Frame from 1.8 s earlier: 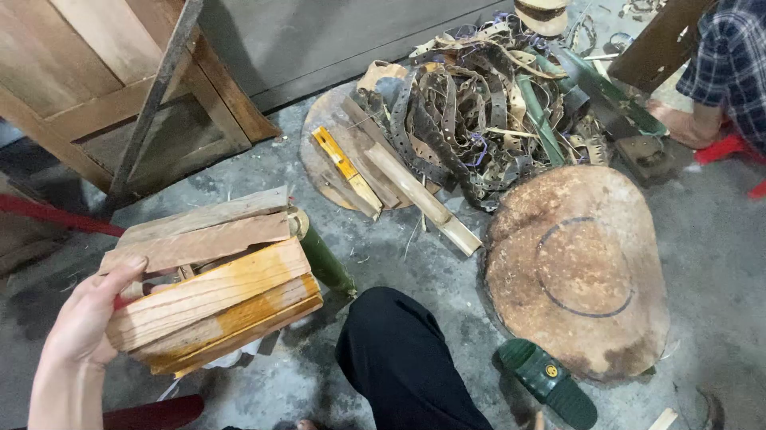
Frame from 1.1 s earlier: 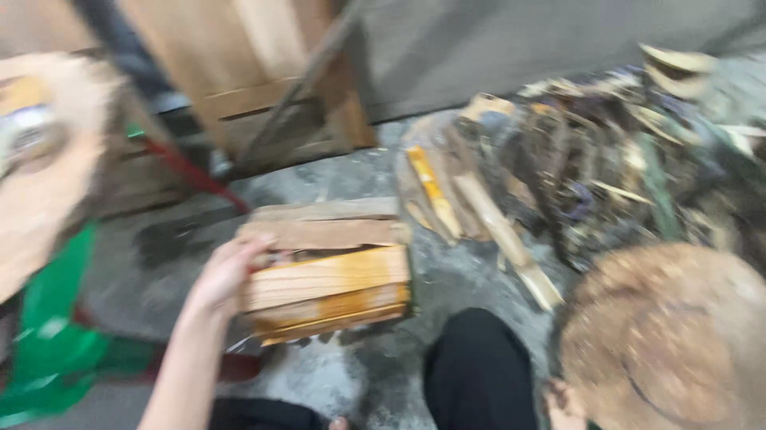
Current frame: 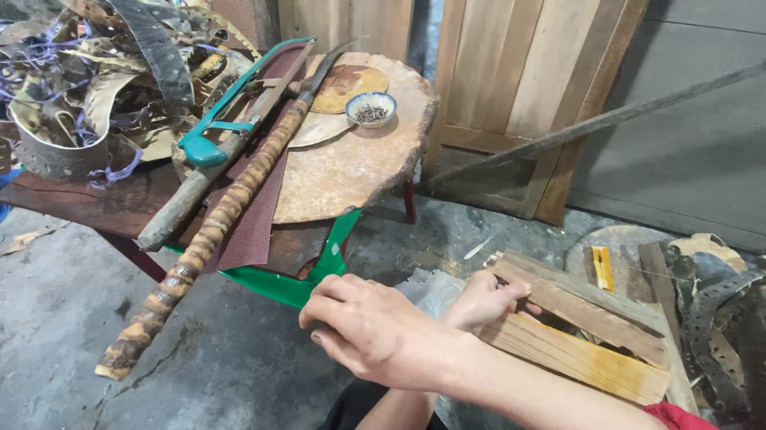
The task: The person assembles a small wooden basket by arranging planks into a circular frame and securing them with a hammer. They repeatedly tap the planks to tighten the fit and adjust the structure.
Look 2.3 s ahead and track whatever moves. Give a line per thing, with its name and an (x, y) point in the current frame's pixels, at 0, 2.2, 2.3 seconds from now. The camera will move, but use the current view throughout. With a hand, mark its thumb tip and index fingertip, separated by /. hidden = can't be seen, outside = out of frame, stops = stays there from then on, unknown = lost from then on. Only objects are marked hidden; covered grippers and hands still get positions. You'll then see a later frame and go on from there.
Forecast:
wooden plank basket: (574, 328) hidden (490, 317)
rusty claw hammer: (206, 179) hidden (219, 49)
teal hacksaw: (233, 107) hidden (153, 45)

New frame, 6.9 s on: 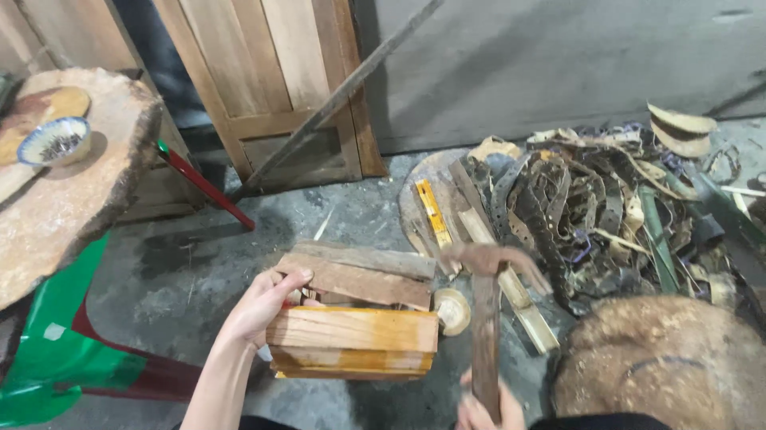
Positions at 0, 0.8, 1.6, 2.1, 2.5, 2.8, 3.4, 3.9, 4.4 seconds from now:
wooden plank basket: (356, 313) (350, 283) (359, 293) (361, 293) (361, 297) (353, 288) (353, 295) stops
rusty claw hammer: hidden (474, 282) (464, 278) (464, 275) (462, 274) (467, 270) (451, 272) (483, 278) (491, 324)
left hand: (313, 272)/(297, 291) (314, 246)/(307, 255) (331, 258)/(331, 269) (320, 258)/(336, 267) (321, 264)/(312, 269) (314, 259)/(324, 256) (319, 271)/(329, 273) (316, 267)/(325, 272) (317, 264)/(328, 276)

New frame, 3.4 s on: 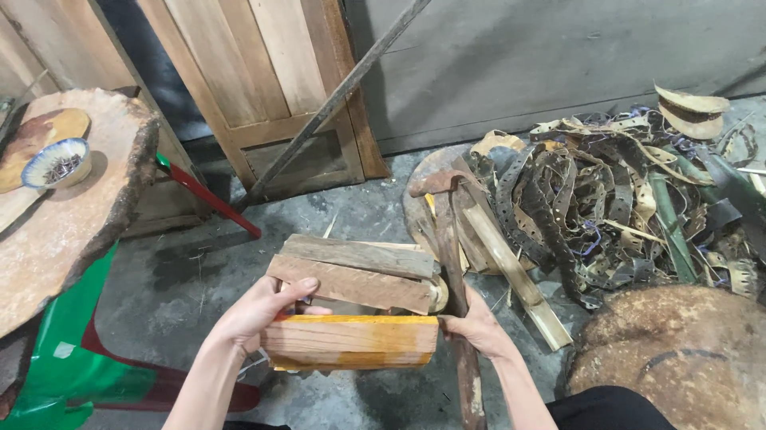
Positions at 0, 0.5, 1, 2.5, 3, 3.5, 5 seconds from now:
rusty claw hammer: (452, 275) (484, 280) (495, 327) (485, 323) (496, 321) (457, 331) (501, 321)
right hand: (435, 321)/(436, 289) (467, 337)/(467, 301) (482, 403)/(480, 402) (474, 407)/(472, 400) (481, 400)/(483, 399) (456, 410)/(459, 405) (486, 401)/(488, 398)

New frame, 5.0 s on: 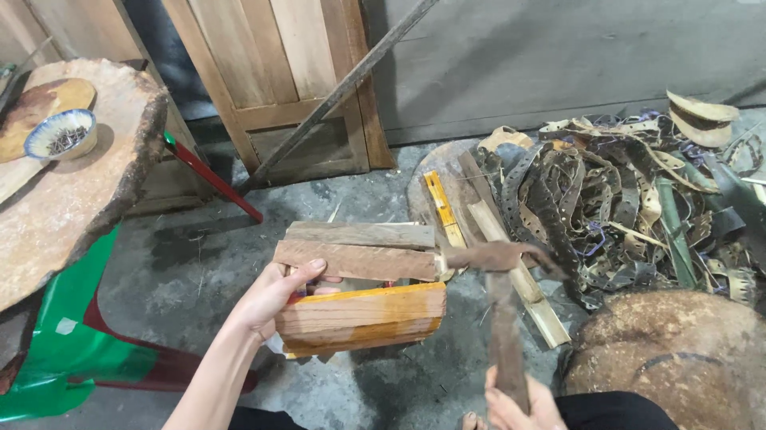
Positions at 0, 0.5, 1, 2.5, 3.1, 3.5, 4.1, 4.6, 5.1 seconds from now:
rusty claw hammer: (505, 313) (513, 312) (497, 314) (475, 321) (498, 312) (498, 314) (517, 312) (499, 314) (529, 297)
right hand: (487, 391)/(488, 388) (491, 394)/(491, 387) (483, 394)/(484, 389) (471, 398)/(470, 391) (486, 391)/(485, 387) (483, 389)/(479, 385) (514, 386)/(506, 381) (507, 389)/(511, 372) (523, 383)/(517, 381)

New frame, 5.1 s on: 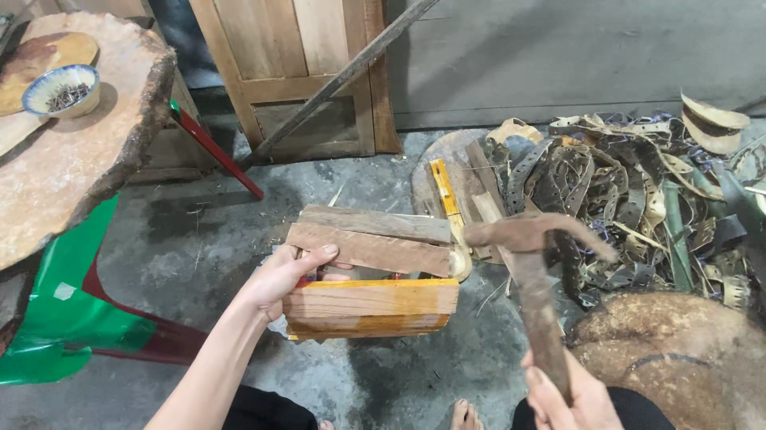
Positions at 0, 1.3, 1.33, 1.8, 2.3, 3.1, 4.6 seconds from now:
rusty claw hammer: (536, 293) (531, 295) (521, 301) (558, 300) (565, 286) (545, 299) (565, 286)
right hand: (524, 376)/(517, 374) (518, 371)/(520, 365) (510, 374)/(515, 354) (556, 385)/(582, 341) (567, 374)/(589, 348) (562, 379)/(576, 355) (573, 378)/(594, 358)

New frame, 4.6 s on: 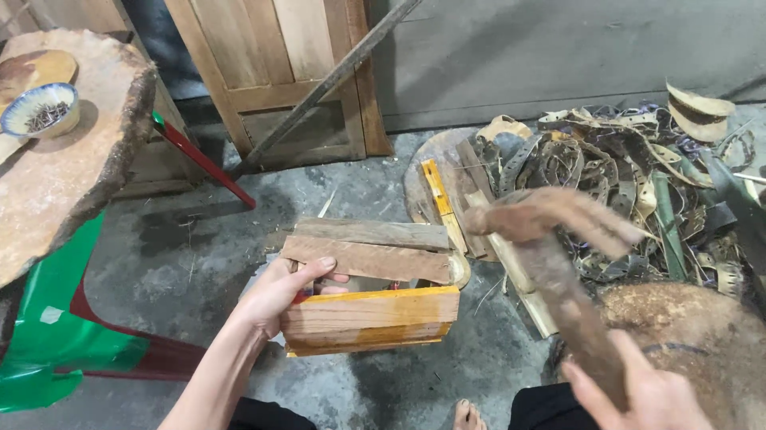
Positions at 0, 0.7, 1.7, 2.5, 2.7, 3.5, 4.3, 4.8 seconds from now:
wooden plank basket: (371, 287) (369, 290) (371, 293) (367, 294) (364, 287) (365, 291) (347, 276) (365, 281)
rusty claw hammer: (557, 281) (526, 289) (484, 252) (485, 267) (487, 267) (489, 271) stops
left hand: (333, 260)/(339, 272) (333, 264)/(340, 270) (328, 264)/(338, 268) (316, 265)/(328, 268) (315, 268)/(325, 266) (300, 248)/(320, 254) (279, 260)/(281, 265) (295, 268)/(292, 264)
right hand: (568, 373)/(588, 352) (521, 349)/(522, 332) (445, 266)/(456, 257) (459, 266)/(462, 264) (464, 261)/(464, 259) (467, 262)/(466, 261) (465, 263)/(470, 273) (466, 262)/(462, 269)

